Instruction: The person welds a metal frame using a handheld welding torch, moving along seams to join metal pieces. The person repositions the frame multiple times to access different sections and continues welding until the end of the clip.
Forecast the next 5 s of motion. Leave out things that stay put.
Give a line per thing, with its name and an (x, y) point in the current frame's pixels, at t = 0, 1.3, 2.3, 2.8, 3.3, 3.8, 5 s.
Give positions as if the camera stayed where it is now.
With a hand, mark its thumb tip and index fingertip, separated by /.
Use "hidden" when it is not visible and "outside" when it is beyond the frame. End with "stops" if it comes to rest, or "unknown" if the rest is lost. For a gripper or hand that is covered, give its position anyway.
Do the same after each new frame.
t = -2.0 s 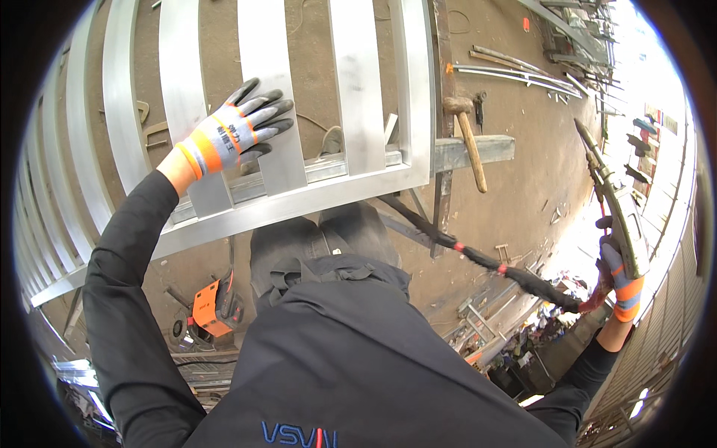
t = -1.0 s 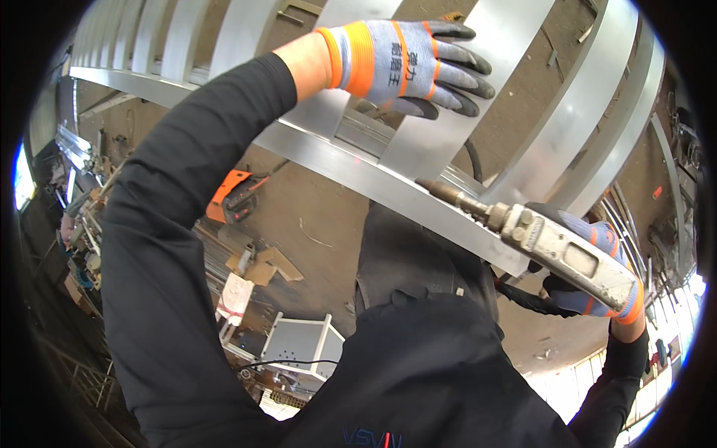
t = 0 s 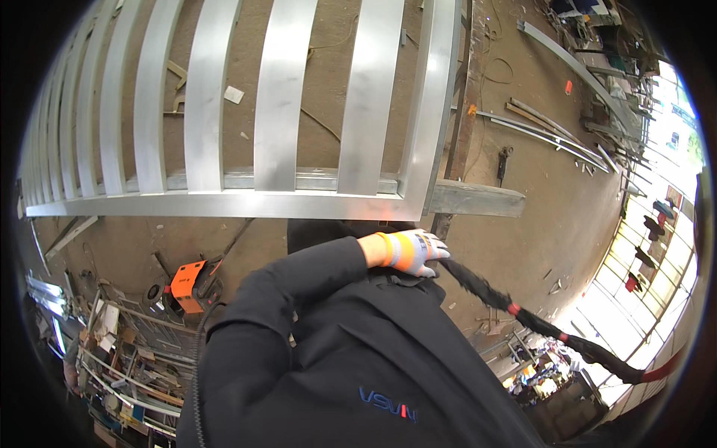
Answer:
left hand: (429, 275)/(450, 256) (287, 146)/(308, 113) (285, 148)/(303, 111) (285, 146)/(305, 110) (286, 134)/(304, 109) (285, 130)/(303, 103) (278, 105)/(290, 73)
right hand: (648, 277)/(661, 249) (385, 193)/(339, 165) (385, 192)/(346, 166) (387, 191)/(350, 168) (383, 193)/(357, 173) (390, 192)/(362, 174) (382, 193)/(341, 158)

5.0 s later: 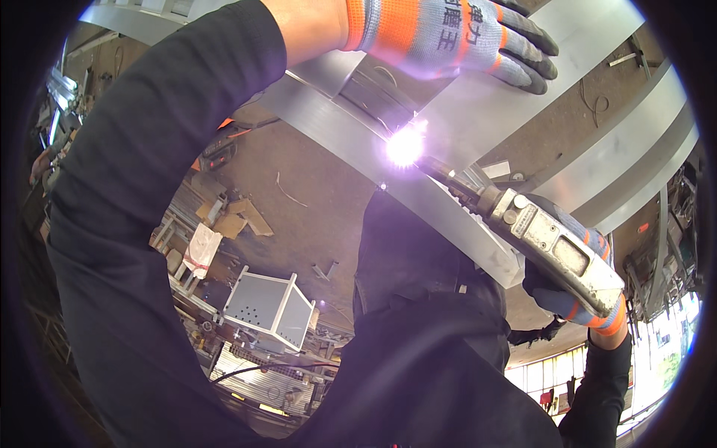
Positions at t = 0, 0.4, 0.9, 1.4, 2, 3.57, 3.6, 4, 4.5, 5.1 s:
silver handheld welding torch with cable: (536, 230) (534, 230) (521, 219) (522, 223) (523, 226) (571, 275) (571, 277) (553, 291) (549, 293) (545, 292)
left hand: (513, 75)/(553, 57) (565, 57)/(584, 41) outside outside outside/(509, 4) (508, 132)/(534, 160) (511, 135)/(530, 164) (513, 165)/(522, 190) (511, 163)/(520, 185) (510, 160)/(517, 184)
right hand: (531, 290)/(524, 210) (538, 278)/(524, 206) (529, 265)/(509, 198) (530, 267)/(512, 201) (533, 252)/(513, 201) (564, 316)/(568, 249) (564, 317)/(568, 251) (548, 328)/(557, 269) (542, 331)/(550, 273) (539, 327)/(545, 272)

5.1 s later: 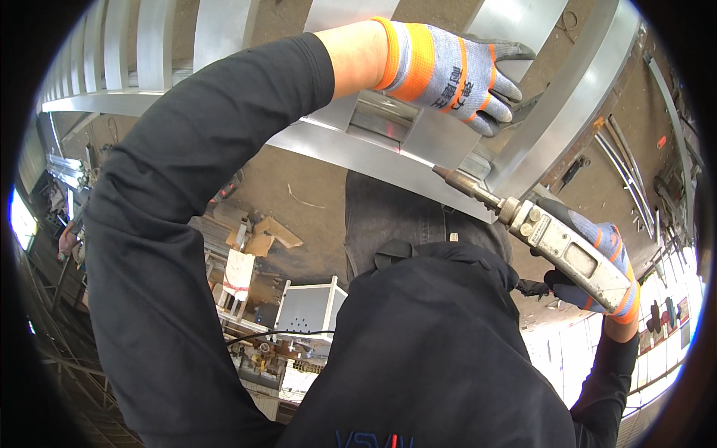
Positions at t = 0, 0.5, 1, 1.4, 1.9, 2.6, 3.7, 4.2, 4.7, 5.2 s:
silver handheld welding torch with cable: (548, 235) (555, 229) (558, 231) (552, 218) (543, 215) (530, 206) (526, 203) (530, 207) (534, 210) (536, 214)
left hand: (458, 95)/(481, 119) (428, 98)/(485, 104) (454, 96)/(494, 113) (456, 106)/(498, 123) (457, 112)/(498, 121) (453, 112)/(493, 120) (453, 89)/(494, 91) (461, 83)/(499, 82) (460, 74)/(497, 68) (451, 35)/(485, 22)
right hand: (552, 281)/(540, 211) (553, 274)/(543, 201) (555, 275)/(544, 200) (552, 271)/(540, 189) (550, 257)/(530, 185) (545, 249)/(522, 181) (542, 242)/(514, 179) (549, 244)/(519, 184) (552, 245)/(523, 186) (555, 247)/(527, 188)

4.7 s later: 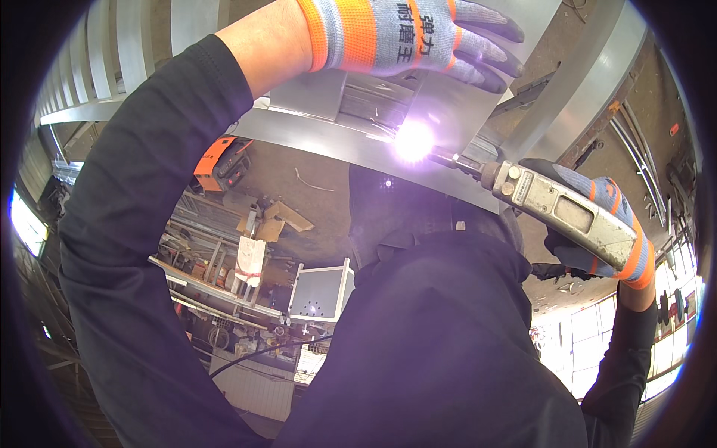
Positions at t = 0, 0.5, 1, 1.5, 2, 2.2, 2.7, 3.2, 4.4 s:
silver handheld welding torch with cable: (543, 200) (546, 205) (547, 205) (550, 209) (553, 211) (554, 212) (555, 214) (560, 219) (488, 436)
left hand: (455, 48)/(497, 40) (443, 6)/outside outside outside (463, 28)/outside (453, 19)/outside (445, 10)/outside (410, 58)/(492, 51) (447, 187)/(472, 173)
right hand: (563, 241)/(531, 173) (565, 242)/(535, 175) (566, 242)/(542, 177) (567, 246)/(544, 184) (570, 247)/(546, 186) (571, 246)/(548, 188) (573, 248)/(552, 189) (574, 259)/(562, 194) (455, 438)/(479, 431)

